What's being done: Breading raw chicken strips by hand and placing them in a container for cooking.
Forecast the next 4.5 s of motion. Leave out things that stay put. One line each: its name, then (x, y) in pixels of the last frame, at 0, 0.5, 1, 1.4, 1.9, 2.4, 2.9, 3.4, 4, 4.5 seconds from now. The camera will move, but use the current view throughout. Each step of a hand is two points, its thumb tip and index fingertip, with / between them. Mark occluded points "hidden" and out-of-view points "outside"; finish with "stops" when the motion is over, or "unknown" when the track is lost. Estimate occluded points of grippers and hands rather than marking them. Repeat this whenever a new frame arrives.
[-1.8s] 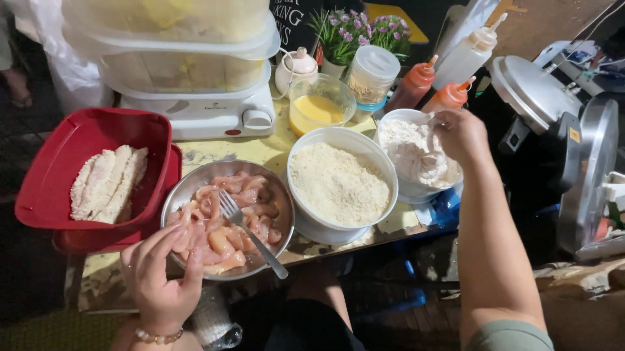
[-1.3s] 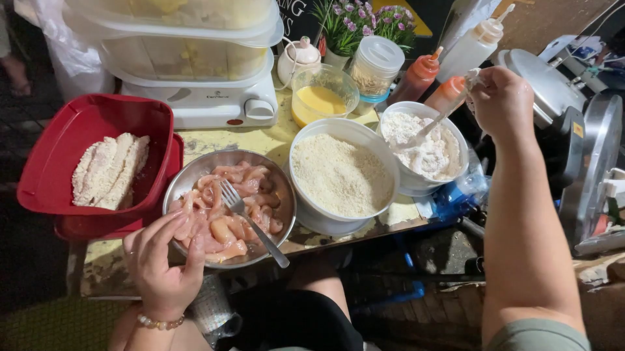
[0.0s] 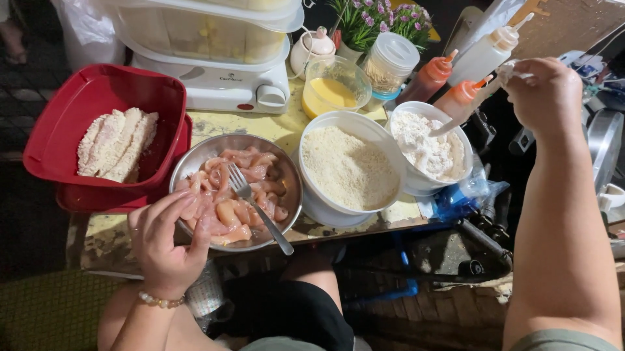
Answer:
floured chicken strip: (469, 105) (464, 113) (448, 114) (445, 120) (454, 107) (454, 93) (439, 46) (351, 75) hidden hidden
right hand: (507, 79)/(513, 73) (502, 80)/(504, 64) (500, 78)/(504, 77) (486, 87)/(489, 83) (498, 74)/(506, 66) (501, 58)/(509, 50) outside (363, 54)/(367, 46) (378, 83)/(377, 68) (425, 151)/(425, 136)

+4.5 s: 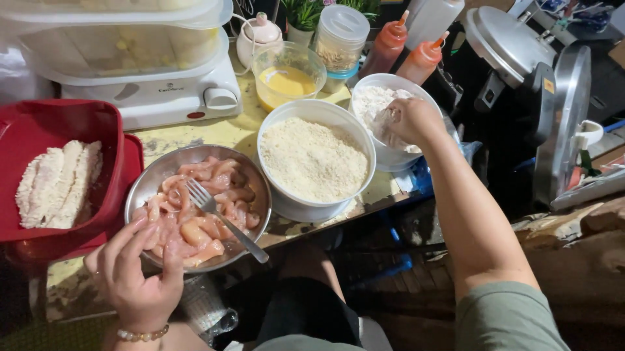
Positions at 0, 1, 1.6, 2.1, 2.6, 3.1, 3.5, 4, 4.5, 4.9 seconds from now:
floured chicken strip: (385, 121) (396, 104) (392, 102) (393, 92) (393, 94) (399, 87) (391, 95) (406, 82) (415, 71) (406, 80)
right hand: (394, 124)/(391, 108) (410, 82)/(409, 82) (412, 80)/(413, 66) (411, 85)/(410, 56) (420, 77)/(417, 55) (420, 61)/(417, 45) (433, 65)/(429, 48) (447, 48)/(443, 29) (451, 36)/(445, 22) (443, 41)/(442, 25)

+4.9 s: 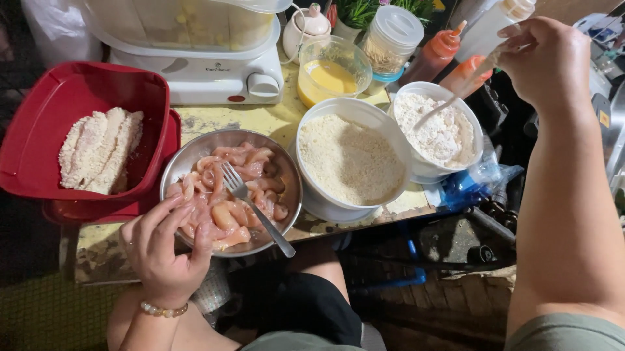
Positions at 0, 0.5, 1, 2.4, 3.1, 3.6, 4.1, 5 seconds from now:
floured chicken strip: (459, 93) (435, 16) (345, 65) hidden hidden hidden hidden hidden
floured chicken strip: hidden hidden hidden (437, 125) (442, 118) (452, 120) (467, 110) (457, 110)
right hand: (508, 58)/(510, 41) outside (356, 42)/(354, 31) (444, 119)/(453, 111) (471, 100)/(474, 91) (474, 102)/(474, 99) (492, 85)/(493, 73) (488, 85)/(494, 76)

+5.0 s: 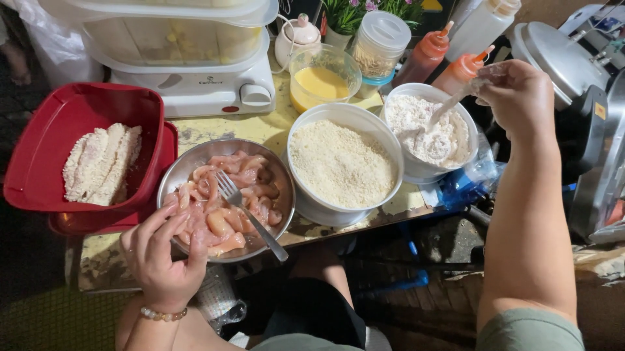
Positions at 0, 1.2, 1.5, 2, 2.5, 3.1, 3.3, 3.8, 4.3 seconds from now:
floured chicken strip: (445, 108) (444, 105) (443, 103) (443, 100) (397, 37) (325, 80) (321, 84) stops
right hand: (476, 81)/(481, 72) (480, 73)/(485, 63) (481, 69)/(487, 58) (483, 63)/(489, 51) outside (351, 68)/(348, 52) (412, 106)/(415, 84) (438, 126)/(442, 117) (438, 126)/(446, 119)

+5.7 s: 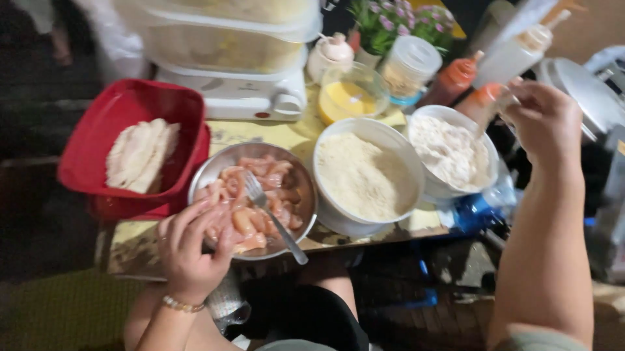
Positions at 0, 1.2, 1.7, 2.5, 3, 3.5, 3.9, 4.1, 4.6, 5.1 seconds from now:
floured chicken strip: (488, 115) (478, 113) (463, 99) (376, 99) hidden hidden hidden hidden hidden hidden
floured chicken strip: hidden hidden hidden hidden hidden (460, 135) (462, 143) (462, 145) (468, 114) (469, 131)
right hand: (506, 109)/(509, 95) (507, 101)/(505, 93) (496, 85)/(494, 71) (400, 82)/(403, 75) (443, 162)/(446, 144) (468, 128)/(479, 123) (470, 141)/(476, 140) (472, 136)/(478, 137) (499, 102)/(500, 87) (493, 120)/(493, 107)

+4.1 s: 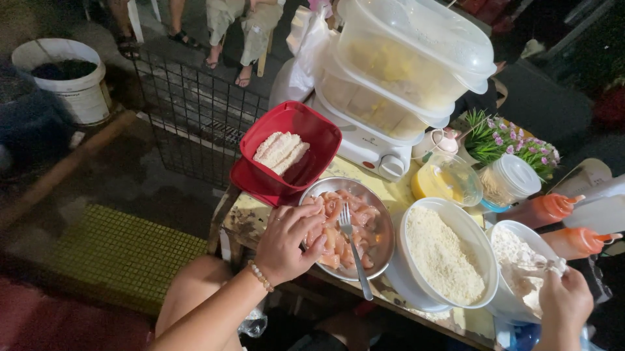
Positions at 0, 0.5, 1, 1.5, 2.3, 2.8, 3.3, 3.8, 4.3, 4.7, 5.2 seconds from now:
floured chicken strip: (537, 271) (556, 244) (554, 259) (545, 258) (538, 258) (556, 261) (556, 255) (551, 256) (556, 253) stops
right hand: (552, 267)/(557, 271) (595, 246)/(599, 233) (584, 260)/(587, 248) (572, 262)/(573, 251) (574, 259)/(575, 249) (584, 254)/(587, 250) (591, 249)/(597, 245) (593, 249)/(599, 245) (596, 246)/(600, 244) (605, 246)/(608, 243) (600, 245)/(605, 240)

